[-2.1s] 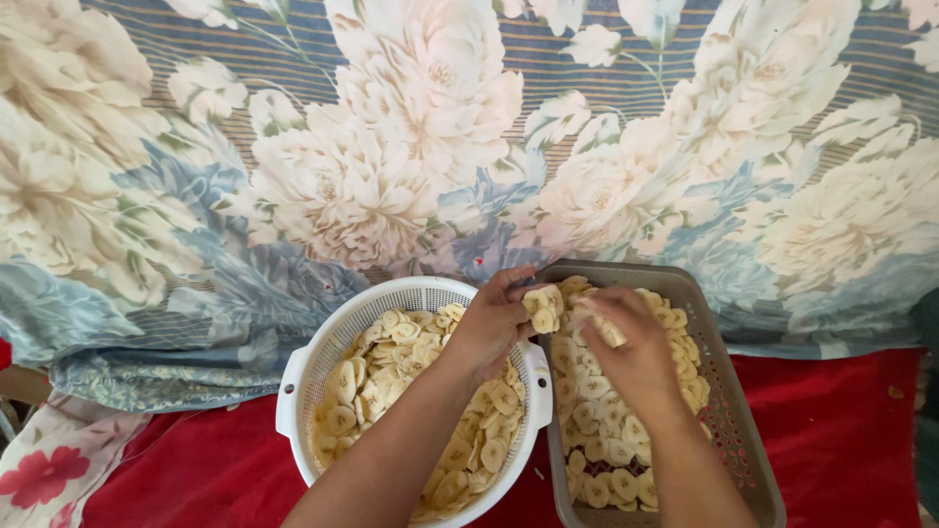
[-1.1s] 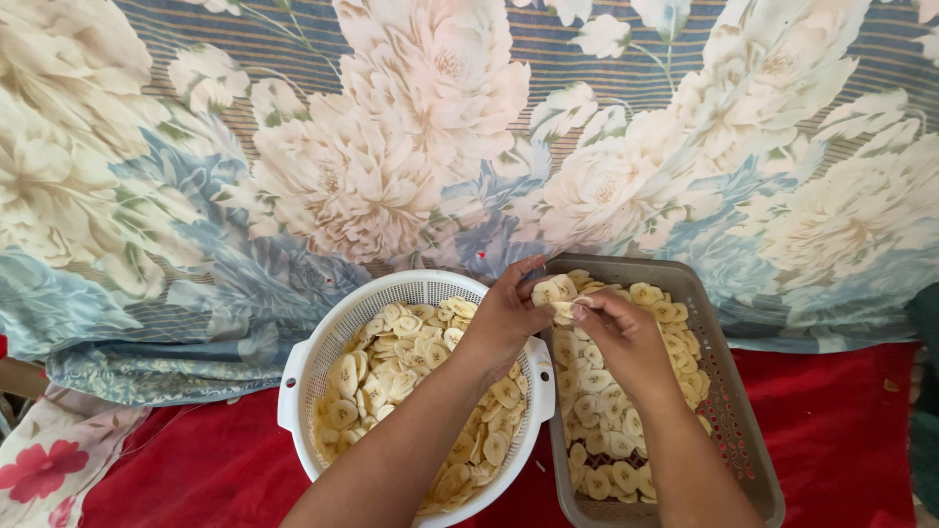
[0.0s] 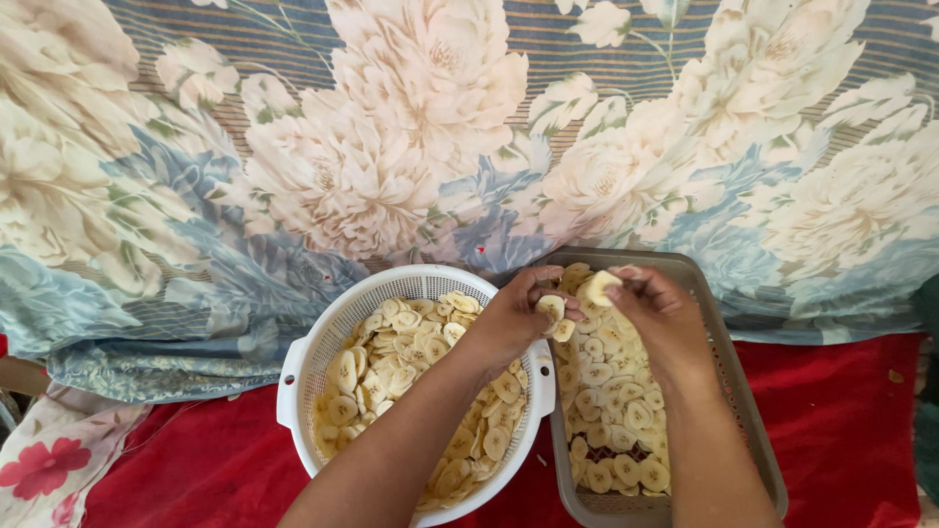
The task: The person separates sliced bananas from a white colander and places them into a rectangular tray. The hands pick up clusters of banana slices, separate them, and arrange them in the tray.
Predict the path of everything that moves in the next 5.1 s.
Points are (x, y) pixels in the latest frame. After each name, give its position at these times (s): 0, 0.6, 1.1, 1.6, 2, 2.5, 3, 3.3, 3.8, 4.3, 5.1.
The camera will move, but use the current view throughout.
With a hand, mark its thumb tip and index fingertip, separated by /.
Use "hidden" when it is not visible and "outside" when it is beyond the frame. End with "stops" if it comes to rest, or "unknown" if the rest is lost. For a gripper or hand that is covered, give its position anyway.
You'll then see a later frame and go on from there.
cluster of banana slices: (555, 315) (564, 323) (555, 320) (557, 319) (557, 312) (556, 306) (558, 320) (564, 324) (575, 305) (625, 296) hidden
left hand: (551, 323)/(558, 274) (580, 324)/(586, 324) (573, 317)/(573, 316) (552, 302)/(557, 273) (550, 302)/(550, 259) (567, 317)/(547, 261) (555, 329)/(534, 253) (557, 329)/(549, 260) (556, 308)/(562, 295) (524, 288)/(526, 293) (401, 335)/(426, 312)
right hand: (613, 293)/(612, 280) (613, 295)/(612, 289) (649, 275)/(650, 276) (643, 279)/(636, 283) (572, 322)/(572, 309) (586, 314)/(582, 300) (602, 305)/(600, 300) (576, 319)/(575, 313) (589, 306)/(590, 304) (663, 276)/(649, 279) (651, 284)/(652, 274)

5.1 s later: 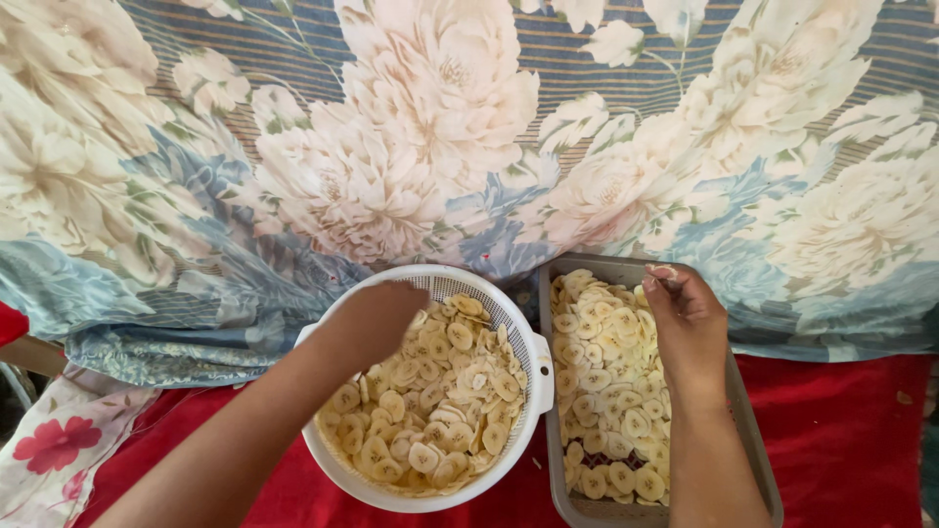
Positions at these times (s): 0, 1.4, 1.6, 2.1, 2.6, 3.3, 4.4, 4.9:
cluster of banana slices: hidden (472, 306) (540, 289) (542, 269) (543, 267) (563, 283) (554, 283) (550, 290)
left hand: (401, 321)/(426, 300) (484, 299)/(488, 269) (528, 274)/(538, 257) (541, 271)/(549, 255) (540, 267)/(552, 252) (560, 296)/(567, 273) (561, 297)/(563, 273) (551, 297)/(556, 273)
right hand: (648, 282)/(650, 272) (588, 302)/(593, 282) (570, 319)/(570, 286) (586, 298)/(588, 283) (618, 298)/(618, 282) (583, 295)/(585, 283) (571, 304)/(581, 278) (622, 290)/(619, 274)

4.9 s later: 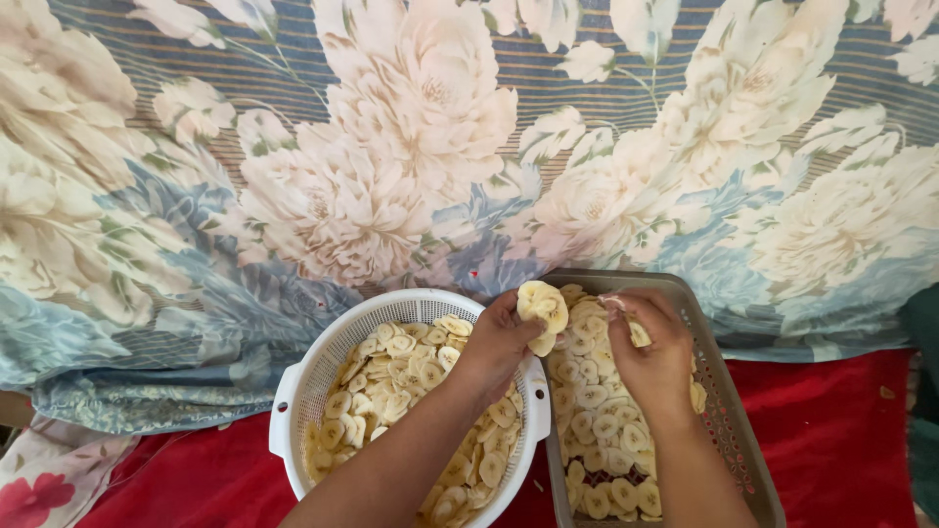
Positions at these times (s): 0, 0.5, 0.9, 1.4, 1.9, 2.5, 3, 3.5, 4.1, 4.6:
left hand: (543, 320)/(546, 296) (557, 328)/(564, 317) (539, 312)/(552, 301) (540, 311)/(552, 297) (542, 311)/(557, 302) (544, 308)/(557, 302) (544, 312)/(559, 296) (553, 323)/(560, 305) (542, 314)/(553, 293) (556, 320)/(562, 308)
right hand: (614, 310)/(610, 295) (574, 336)/(569, 309) (629, 303)/(638, 295) (559, 345)/(564, 318) (561, 345)/(567, 317) (563, 342)/(570, 314) (617, 301)/(621, 279) (564, 332)/(571, 305) (629, 294)/(632, 294) (584, 317)/(586, 298)

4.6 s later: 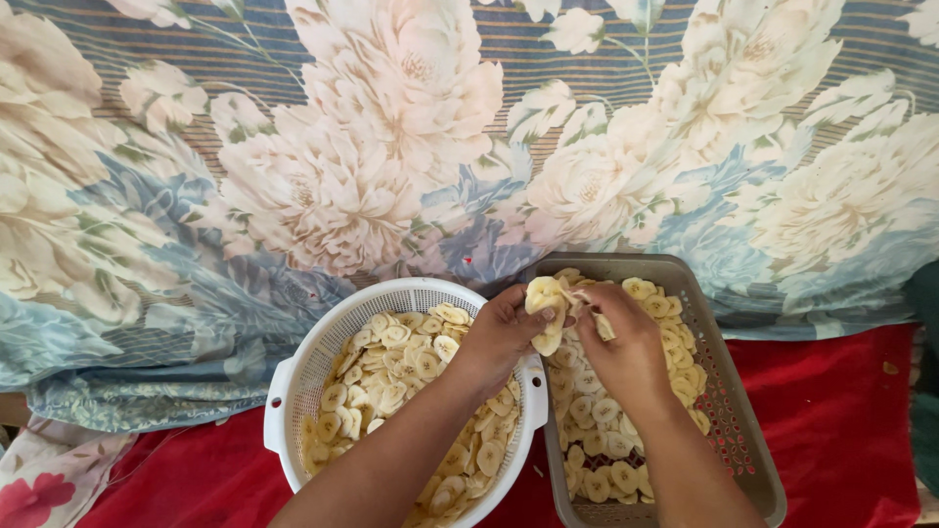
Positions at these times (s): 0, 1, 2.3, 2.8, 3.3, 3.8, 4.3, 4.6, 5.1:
cluster of banana slices: (546, 311) (542, 314) (549, 321) (556, 335) (559, 337) (540, 319) (538, 328) (539, 332) (536, 311)
left hand: (551, 313)/(557, 301) (526, 301)/(551, 292) (540, 309)/(560, 301) (554, 323)/(568, 324) (558, 329)/(567, 330) (533, 305)/(541, 303) (537, 310)/(546, 316) (540, 311)/(549, 319) (523, 299)/(533, 269)
right hand: (579, 310)/(580, 290) (583, 313)/(585, 303) (571, 326)/(564, 309) (596, 312)/(598, 292) (611, 304)/(604, 294) (550, 332)/(556, 311) (555, 327)/(563, 311) (555, 330)/(560, 315) (600, 300)/(616, 294)

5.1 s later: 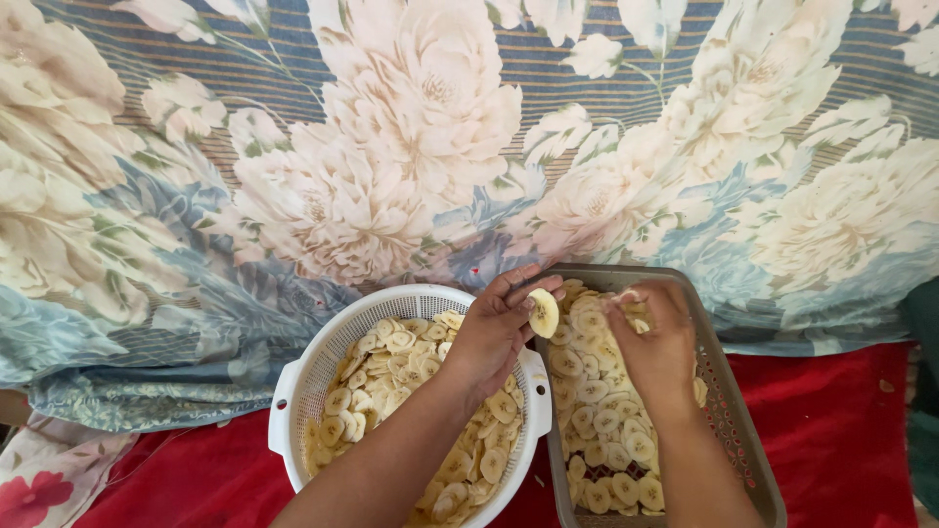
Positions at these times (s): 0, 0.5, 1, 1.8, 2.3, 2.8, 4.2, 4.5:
cluster of banana slices: (543, 312) (605, 285) hidden hidden hidden hidden hidden hidden
cluster of banana slices: hidden hidden hidden hidden (554, 314) (556, 301) (586, 295) (577, 301)
left hand: (530, 301)/(540, 271) (504, 265)/(496, 225) (363, 364)/(366, 342) (400, 337)/(408, 306) (549, 322)/(556, 296) (543, 313)/(549, 286) (562, 322)/(567, 284) (554, 313)/(556, 279)
right hand: (607, 303)/(623, 298) (617, 294)/(629, 283) (635, 293)/(650, 282) (601, 308)/(602, 297) (568, 337)/(566, 303) (646, 297)/(641, 280) (577, 318)/(590, 291) (597, 311)/(602, 293)

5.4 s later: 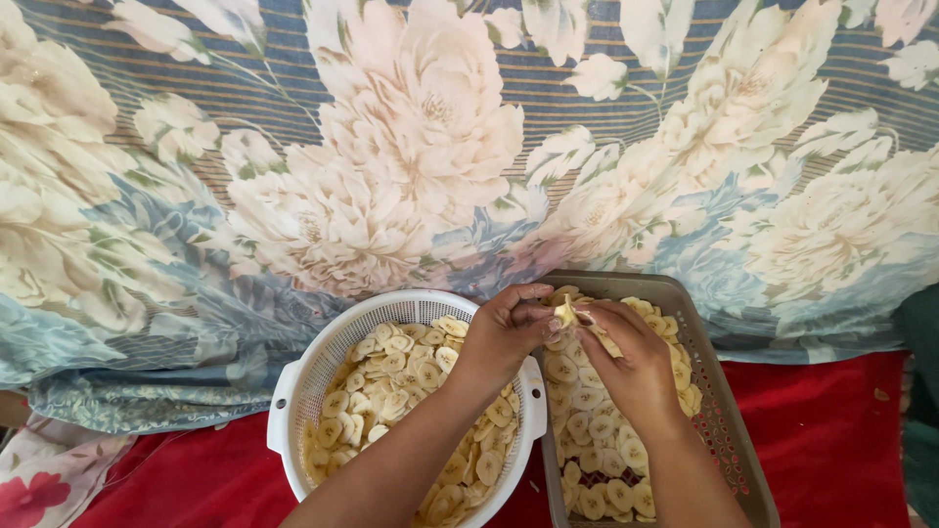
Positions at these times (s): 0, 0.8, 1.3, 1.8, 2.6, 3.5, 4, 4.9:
cluster of banana slices: (565, 314) (599, 319) hidden hidden hidden hidden hidden hidden
cluster of banana slices: hidden hidden hidden hidden hidden hidden (385, 332) (535, 307)
left hand: (554, 324)/(551, 294) (515, 307)/(525, 280) (364, 370)/(382, 339) (381, 364)/(408, 330) (399, 354)/(430, 334) (404, 372)/(439, 329) (398, 330)/(402, 317) (538, 305)/(534, 285)
right hand: (579, 332)/(581, 305) (612, 316)/(607, 308) (648, 300)/(642, 297) (632, 308)/(632, 302) (620, 312)/(619, 305) (615, 313)/(615, 305) (603, 318)/(601, 309) (570, 335)/(570, 311)

